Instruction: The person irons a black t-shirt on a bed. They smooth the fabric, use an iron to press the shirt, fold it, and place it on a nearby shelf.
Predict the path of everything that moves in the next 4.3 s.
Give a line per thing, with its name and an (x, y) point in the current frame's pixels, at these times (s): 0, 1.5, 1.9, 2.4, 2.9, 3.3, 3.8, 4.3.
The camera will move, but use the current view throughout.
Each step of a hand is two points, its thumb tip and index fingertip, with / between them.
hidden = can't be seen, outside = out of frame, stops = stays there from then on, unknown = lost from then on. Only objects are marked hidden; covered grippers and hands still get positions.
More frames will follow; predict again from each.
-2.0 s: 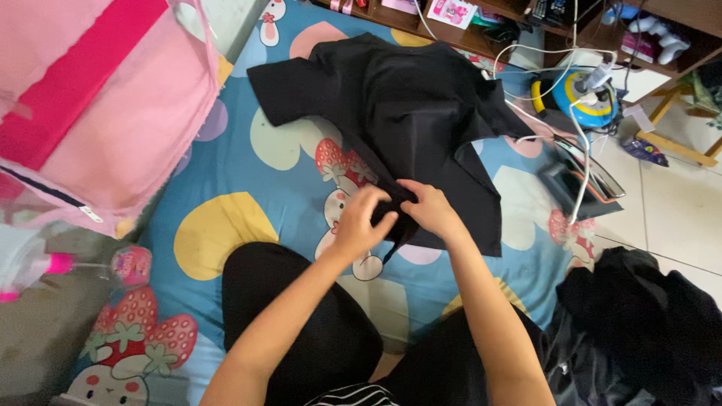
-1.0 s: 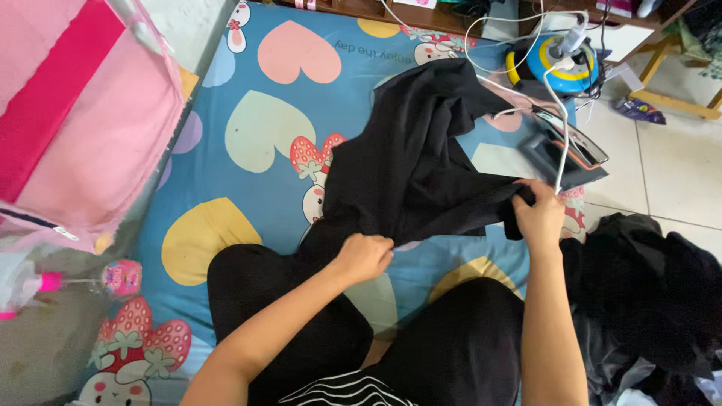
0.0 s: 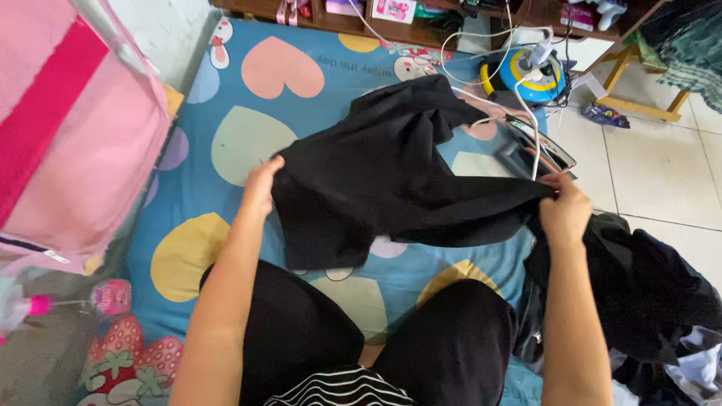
black t-shirt: (389, 175) (369, 139) (387, 72) (378, 86) (353, 147) (350, 148) stops
left hand: (279, 159)/(284, 158) outside outside (163, 69)/(149, 51) (228, 218)/(221, 217) (222, 228)/(216, 213) (218, 228)/(226, 221) (225, 197)/(223, 188)
right hand: (552, 198)/(546, 180) (659, 54)/(661, 34) (649, 1)/outside (578, 126)/(580, 106) (470, 216)/(466, 205) (477, 214)/(473, 202) (481, 227)/(473, 220) (453, 181)/(456, 172)

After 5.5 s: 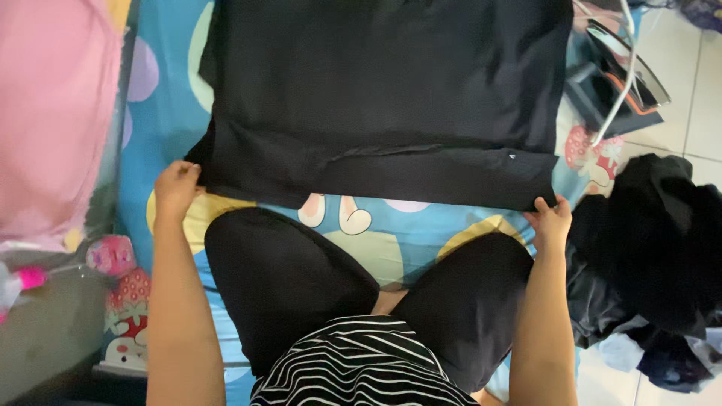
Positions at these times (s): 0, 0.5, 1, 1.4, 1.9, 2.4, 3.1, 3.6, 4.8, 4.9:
black t-shirt: (384, 90) (365, 95) (358, 76) (351, 70) (354, 63) (356, 76) (364, 74) (356, 70) (368, 62) (370, 69)
left hand: (197, 165)/(197, 168) (202, 134)/(188, 122) (218, 65)/(205, 56) (197, 55)/(182, 45) (224, 130)/(215, 125) (232, 95)/(222, 72) (257, 99)/(257, 77) (221, 128)/(219, 94) (219, 125)/(212, 118) (242, 116)/(237, 106)
right hand: (539, 198)/(549, 191) (461, 141)/(478, 114) (377, 105)/(379, 81) (365, 106)/(365, 80) (326, 166)/(313, 158) (337, 127)/(336, 124) (331, 114)/(337, 97) (326, 126)/(335, 96) (381, 100)/(382, 99) (405, 109)/(407, 111)

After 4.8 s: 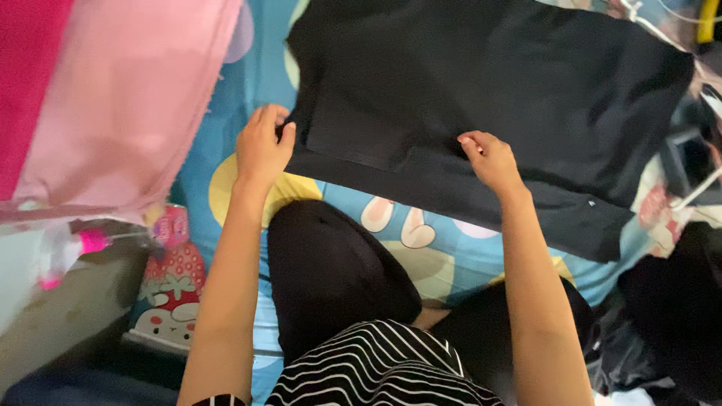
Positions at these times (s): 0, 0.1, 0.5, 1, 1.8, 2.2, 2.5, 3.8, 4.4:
black t-shirt: (468, 101) (467, 110) (458, 120) (471, 124) (460, 117) (463, 118) (465, 119) (455, 99) (448, 110)
left hand: (291, 126)/(286, 117) (321, 126)/(318, 114) (429, 172)/(439, 162) (421, 166)/(424, 160) (461, 230)/(479, 209) (437, 214)/(449, 194) (341, 157)/(342, 134) (269, 137)/(267, 132) (325, 86)/(312, 66)
right hand: (464, 140)/(464, 137) (485, 155)/(485, 155) (551, 218)/(547, 204) (613, 238)/(611, 236) (536, 245)/(568, 219) (547, 240)/(578, 218) (514, 215)/(529, 193) (408, 115)/(412, 103) (400, 122)/(413, 112)

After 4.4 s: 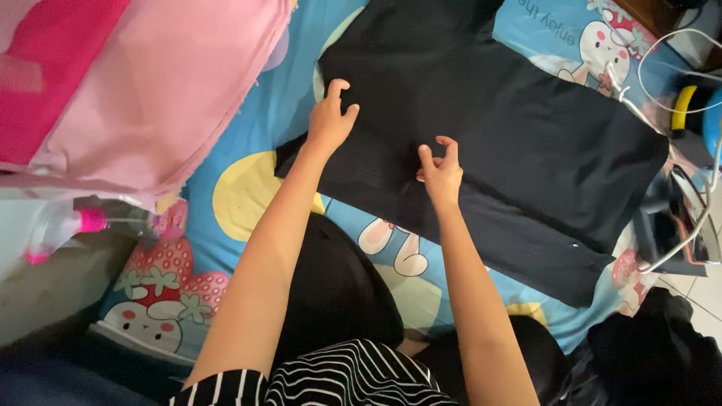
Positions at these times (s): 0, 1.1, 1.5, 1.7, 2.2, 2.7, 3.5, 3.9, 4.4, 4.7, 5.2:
black t-shirt: (468, 141) (493, 146) (489, 147) (498, 151) (495, 166) stops
corded clothes iron: (675, 221) (675, 221) (675, 221) (675, 221) (675, 221) (675, 221) (692, 258) (643, 306) (565, 300) (576, 285) (588, 277)
left hand: (355, 105)/(345, 85) (308, 158)/(301, 148) (289, 158)/(286, 158) (322, 154)/(315, 136) (484, 217)/(499, 195) (535, 242)/(552, 222) (510, 254)/(522, 246) (502, 257)/(515, 241) (487, 266)/(506, 229) (487, 269)/(505, 226) (492, 270)/(509, 227)
right hand: (423, 148)/(436, 140) (436, 211)/(440, 191) (447, 224)/(459, 198) (472, 237)/(489, 213) (549, 278)/(576, 261) (626, 268)/(652, 250) (682, 265)/(702, 256) (674, 317)/(691, 311) (567, 312)/(590, 305) (581, 292)/(611, 296) (596, 283)/(623, 289)

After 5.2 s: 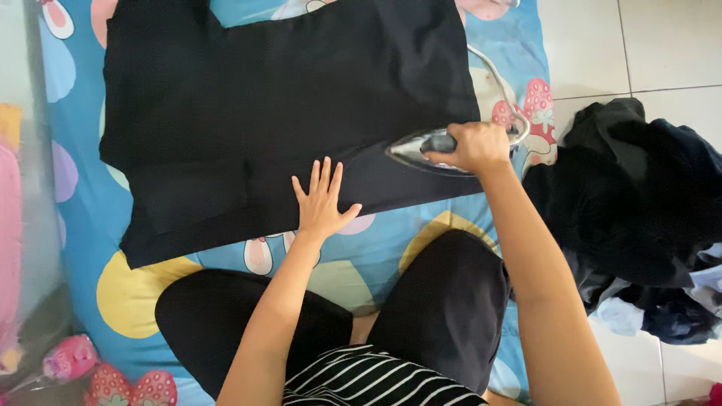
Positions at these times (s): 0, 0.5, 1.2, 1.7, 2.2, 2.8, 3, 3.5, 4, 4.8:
corded clothes iron: (442, 151) (427, 161) (377, 186) (355, 184) (343, 181) (306, 182) (300, 179) (289, 188) (288, 203) (383, 171)
left hand: (357, 206)/(338, 164) (355, 208)/(336, 164) (326, 201)/(302, 171) (310, 217)/(271, 184) (298, 219)/(267, 187) (251, 209)/(221, 183) (248, 208)/(215, 182) (246, 209)/(214, 185) (239, 209)/(211, 186) (319, 213)/(305, 182)
right hand: (428, 156)/(456, 143) (415, 175)/(439, 156) (360, 193)/(385, 174) (339, 189)/(363, 170) (326, 179)/(351, 162) (291, 190)/(315, 170) (285, 187)/(312, 166) (279, 194)/(301, 170) (280, 218)/(294, 189) (368, 179)/(394, 161)

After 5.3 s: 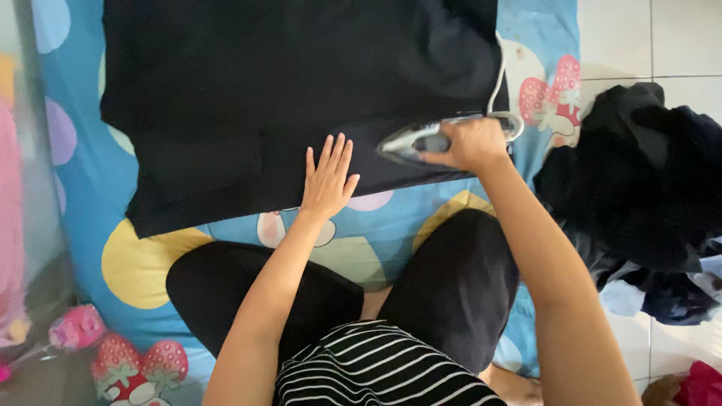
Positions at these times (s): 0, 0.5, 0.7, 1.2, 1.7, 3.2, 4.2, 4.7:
black t-shirt: (305, 90) (305, 90) (305, 90) (305, 90) (305, 90) (305, 92) (317, 120) (311, 110)
corded clothes iron: (438, 143) (468, 139) (484, 137) (481, 126) (536, 90) (535, 66) stops
left hand: (357, 176)/(348, 141) (381, 171)/(375, 135) (382, 171)/(375, 135) (382, 173)/(375, 137) (384, 173)/(377, 139) (271, 134)/(261, 106) (178, 8)/outside outside
right hand: (422, 156)/(450, 139) (454, 156)/(480, 136) (470, 152)/(498, 134) (463, 133)/(494, 119) (547, 61)/(562, 68) (422, 90)/(419, 70) outside (393, 1)/outside

